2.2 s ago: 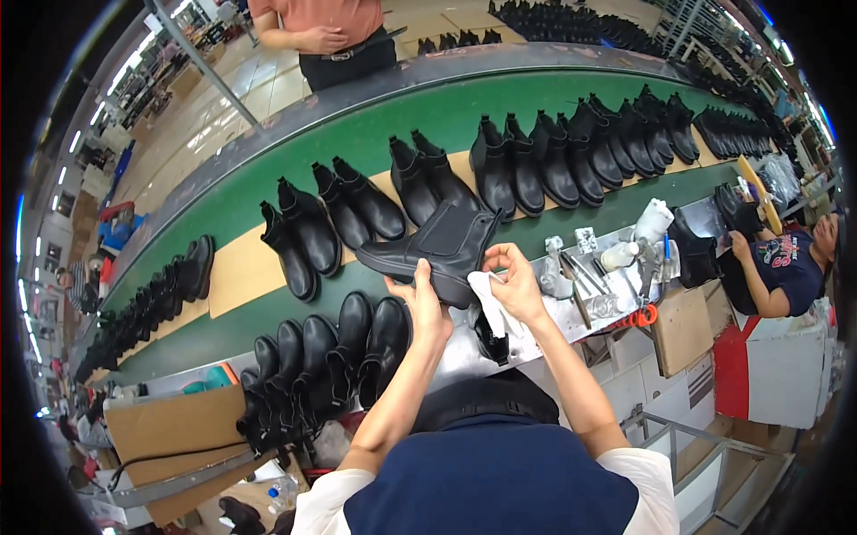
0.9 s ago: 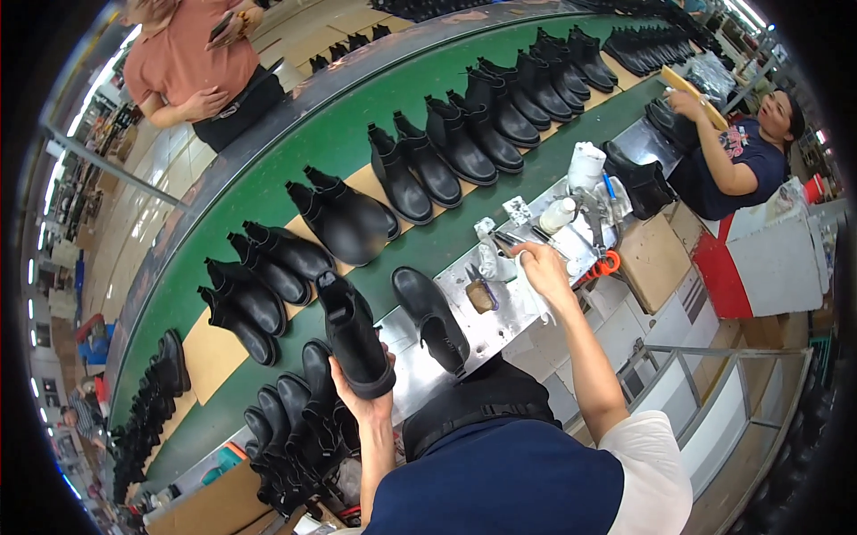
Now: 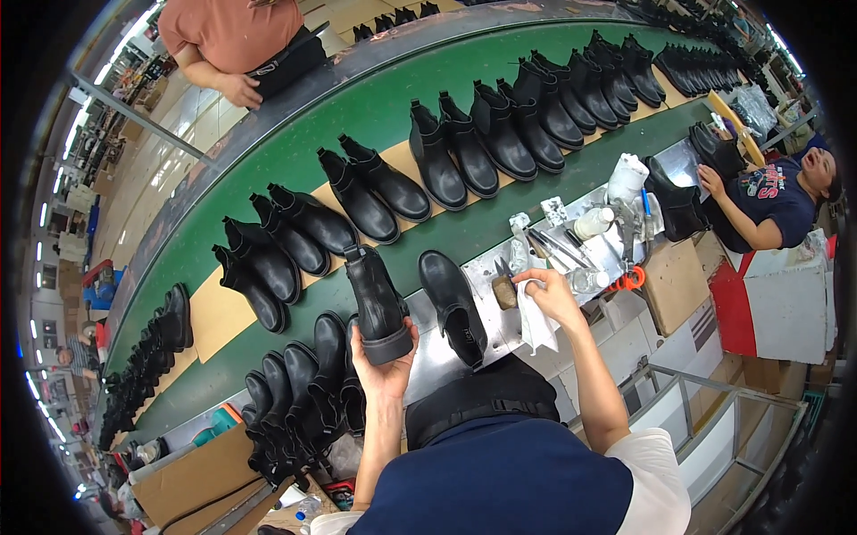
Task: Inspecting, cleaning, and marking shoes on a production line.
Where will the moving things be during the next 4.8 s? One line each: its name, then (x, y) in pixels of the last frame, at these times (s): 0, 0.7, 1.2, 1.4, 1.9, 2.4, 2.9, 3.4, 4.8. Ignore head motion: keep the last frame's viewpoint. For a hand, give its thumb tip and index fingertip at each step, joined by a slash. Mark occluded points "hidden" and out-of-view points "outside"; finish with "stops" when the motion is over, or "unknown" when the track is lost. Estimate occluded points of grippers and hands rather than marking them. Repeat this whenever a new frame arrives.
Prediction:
black ankle boot: (378, 305) (375, 327) (369, 305) (368, 301) (369, 303) (360, 287) (366, 298) (378, 306) hidden
white cleaning cloth: (536, 321) (539, 302) (539, 302) (539, 302) (539, 302) (539, 302) (590, 215) (560, 248) (536, 278)
left hand: (351, 329)/(387, 312) (360, 363)/(391, 340) (360, 347)/(395, 326) (358, 344)/(393, 323) (356, 340)/(385, 321) (338, 316)/(369, 300) (339, 320)/(371, 304) (352, 328)/(387, 305) (332, 372)/(343, 367)
right hand: (531, 287)/(518, 282) (433, 123)/(428, 122) (433, 127)/(433, 123) (437, 111)/(441, 110) (614, 158)/(631, 141) (560, 296)/(556, 268) (613, 220)/(613, 224) (589, 246)/(604, 242) (521, 344)/(519, 346)

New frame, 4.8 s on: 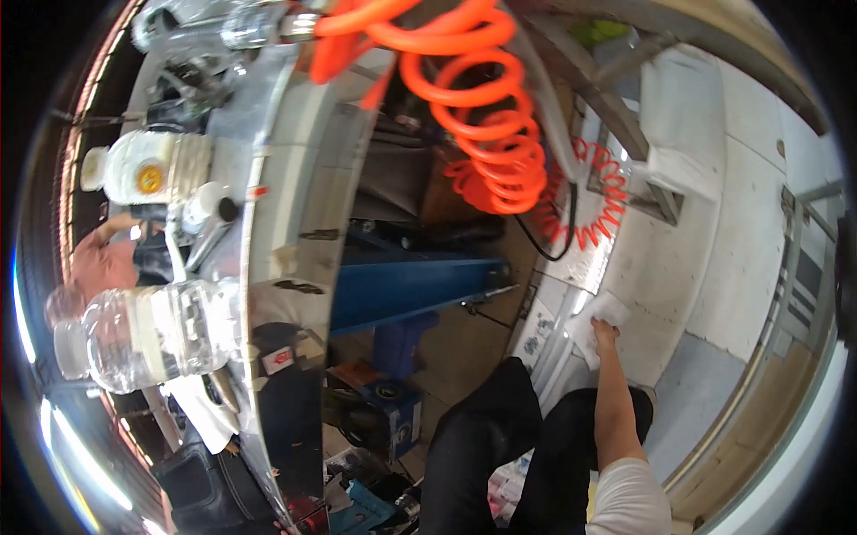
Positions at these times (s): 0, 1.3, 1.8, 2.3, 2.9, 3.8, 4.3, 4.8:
black ankle boot: hidden (248, 475) (231, 489) stops
long white rag: (595, 325) hidden (182, 346) stops
white marker pen: hidden hidden hidden hidden hidden outside (133, 513) (154, 490)
tan cardboard sheet: (245, 484) (245, 484) (245, 484) (245, 484) (245, 484) (245, 484) (245, 484) (263, 475)
left hand: (263, 528)/(269, 521) (273, 487)/(312, 478) (272, 532)/(298, 531) outside outside outside outside/(190, 531) (271, 490)/(288, 502)

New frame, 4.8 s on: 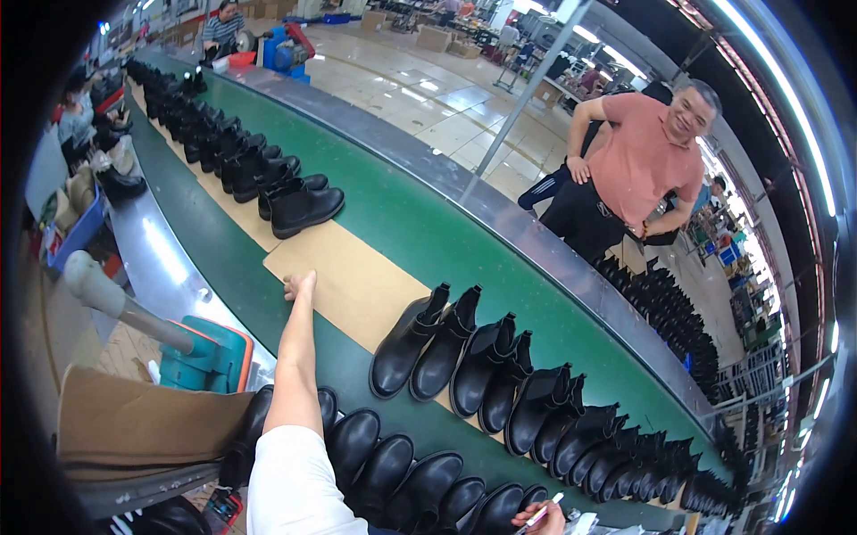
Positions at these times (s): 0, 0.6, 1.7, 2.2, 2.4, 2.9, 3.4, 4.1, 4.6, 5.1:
white marker pen: (540, 514) (437, 310) hidden hidden hidden hidden (597, 453) (573, 363) (573, 371) (580, 367)
tan cardboard sheet: (351, 284) (346, 288) (519, 260) (564, 384) (572, 408) (585, 403) (585, 403) (582, 398) stops
black ankle boot: (406, 345) (407, 348) (433, 343) stops
black ankle boot: (445, 346) (446, 355) (484, 355) stops
left hand: (320, 271)/(292, 276) (299, 284)/(291, 282) (442, 265)/(424, 247) (491, 378)/(487, 372) (497, 391)/(492, 383) (519, 417)/(506, 425) (578, 473)/(557, 488) (521, 383)/(499, 376) stops
right hand: (551, 504)/(536, 508) (425, 312)/(441, 312) (597, 385)/(582, 366) outside/(662, 518) unknown

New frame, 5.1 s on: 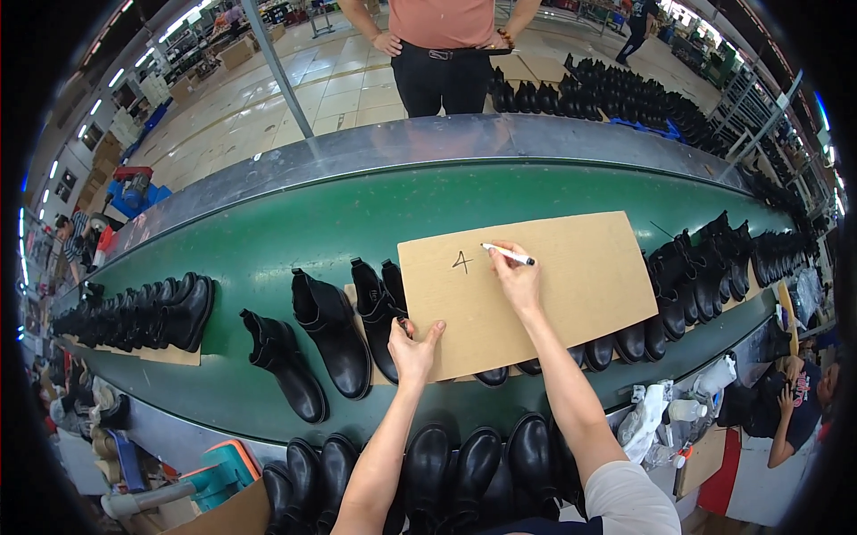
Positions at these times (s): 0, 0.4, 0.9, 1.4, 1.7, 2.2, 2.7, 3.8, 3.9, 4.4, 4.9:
white marker pen: (508, 254) (514, 261) (567, 263) (799, 410) (721, 328) (550, 251) (551, 252) (528, 255) (527, 261) (714, 194) (475, 58)
tan cardboard sheet: (526, 292) (523, 296) (513, 285) (528, 286) (536, 287) (529, 292) (528, 292) (523, 290) (519, 292) (511, 272) (410, 272)
left hand: (442, 324)/(411, 337) (439, 329)/(407, 342) (398, 322)/(380, 322) (390, 311)/(377, 308) (417, 312)/(389, 308) (423, 327)/(392, 335) (416, 327)/(388, 336) (424, 325)/(390, 325) (423, 328)/(384, 323) (395, 307)/(366, 315) (301, 352)/(280, 366)
right hand: (493, 255)/(492, 254) (496, 257)/(495, 254) (563, 266)/(562, 267) (803, 402)/(795, 413) (717, 320)/(709, 315) (537, 250)/(537, 251) (539, 251)/(539, 255) (517, 252)/(516, 258) (517, 255)/(517, 262) (689, 188)/(684, 189) (469, 98)/(489, 107)

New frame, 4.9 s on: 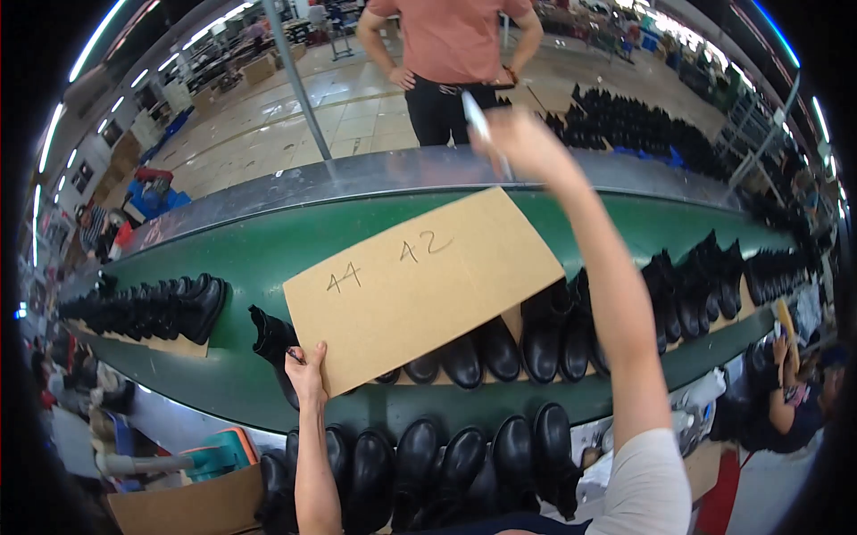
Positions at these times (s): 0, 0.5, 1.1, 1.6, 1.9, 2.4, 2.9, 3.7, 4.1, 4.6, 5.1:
white marker pen: (478, 120) (505, 297) (504, 295) (526, 96) (500, 218) (512, 344) (520, 341) (532, 265) (509, 286) (531, 276) (529, 276)
tan cardboard sheet: (422, 288) (426, 304) (424, 303) (436, 302) (430, 308) (429, 301) (439, 298) (482, 283) stops
left hand: (322, 351)/(302, 362) (347, 352)/(327, 357) (342, 352)/(323, 357) (342, 352)/(322, 357) (339, 354)/(319, 361) (344, 349)/(325, 356) (359, 345)/(341, 352) (393, 310)/(373, 312) (392, 313)/(369, 319) stops
right hand: (472, 153)/(489, 160) (501, 307)/(505, 308) (501, 307)/(505, 311) (515, 110)/(522, 115) (498, 229)/(507, 228) (506, 353)/(506, 350) (515, 346)/(514, 348) (514, 262)/(511, 257) (498, 286)/(499, 287) (512, 277)/(513, 277) (518, 275)/(518, 279)

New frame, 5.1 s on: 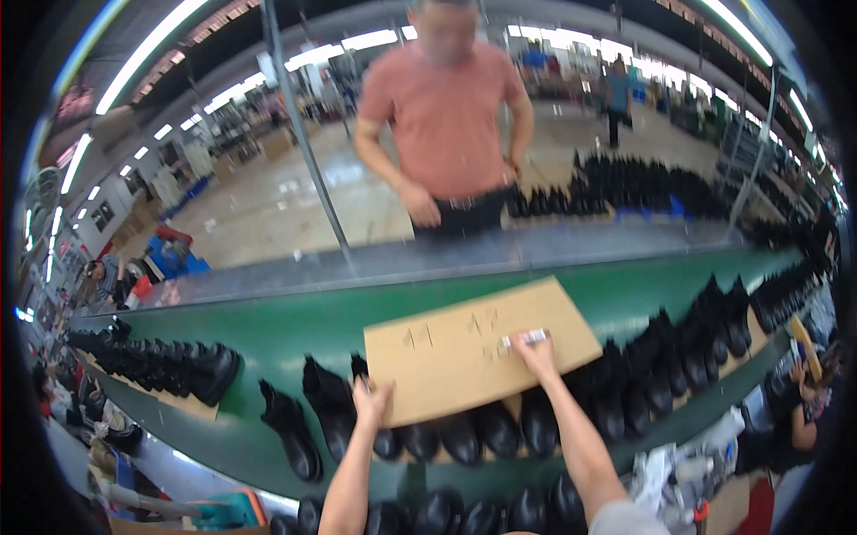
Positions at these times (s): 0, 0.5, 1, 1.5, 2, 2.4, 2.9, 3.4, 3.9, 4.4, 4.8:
white marker pen: (525, 338) (539, 338) (584, 365) (588, 388) (593, 416) (407, 329) (251, 298) (272, 341) (286, 364) (298, 374) (306, 375)
tan cardboard sheet: (479, 350) (473, 347) (458, 333) (385, 406) (294, 462) (191, 372) (132, 351) (212, 416) (237, 398) (246, 404) (255, 410)
black ankle boot: (291, 431) (291, 431) (291, 431) (291, 431) (291, 431) (293, 430) (304, 420) (323, 429) (322, 432) (332, 435) (336, 438)
left hand: (391, 385)/(370, 389) (389, 387)/(370, 388) (353, 385)/(333, 393) (309, 427)/(294, 436) (273, 431)/(255, 432) (272, 418)/(265, 427) (305, 414)/(285, 418) (327, 417)/(304, 410) (334, 418)/(310, 409) (334, 410)/(326, 414) (339, 416)/(332, 418)
right hand: (514, 339)/(515, 343) (528, 337)/(528, 338) (574, 365)/(567, 354) (637, 456)/(628, 449) (563, 422)/(556, 400) (370, 339)/(376, 303) (236, 307)/(235, 297) (282, 376)/(271, 389) (290, 369)/(287, 368) (303, 381)/(298, 379) (308, 382)/(306, 383)

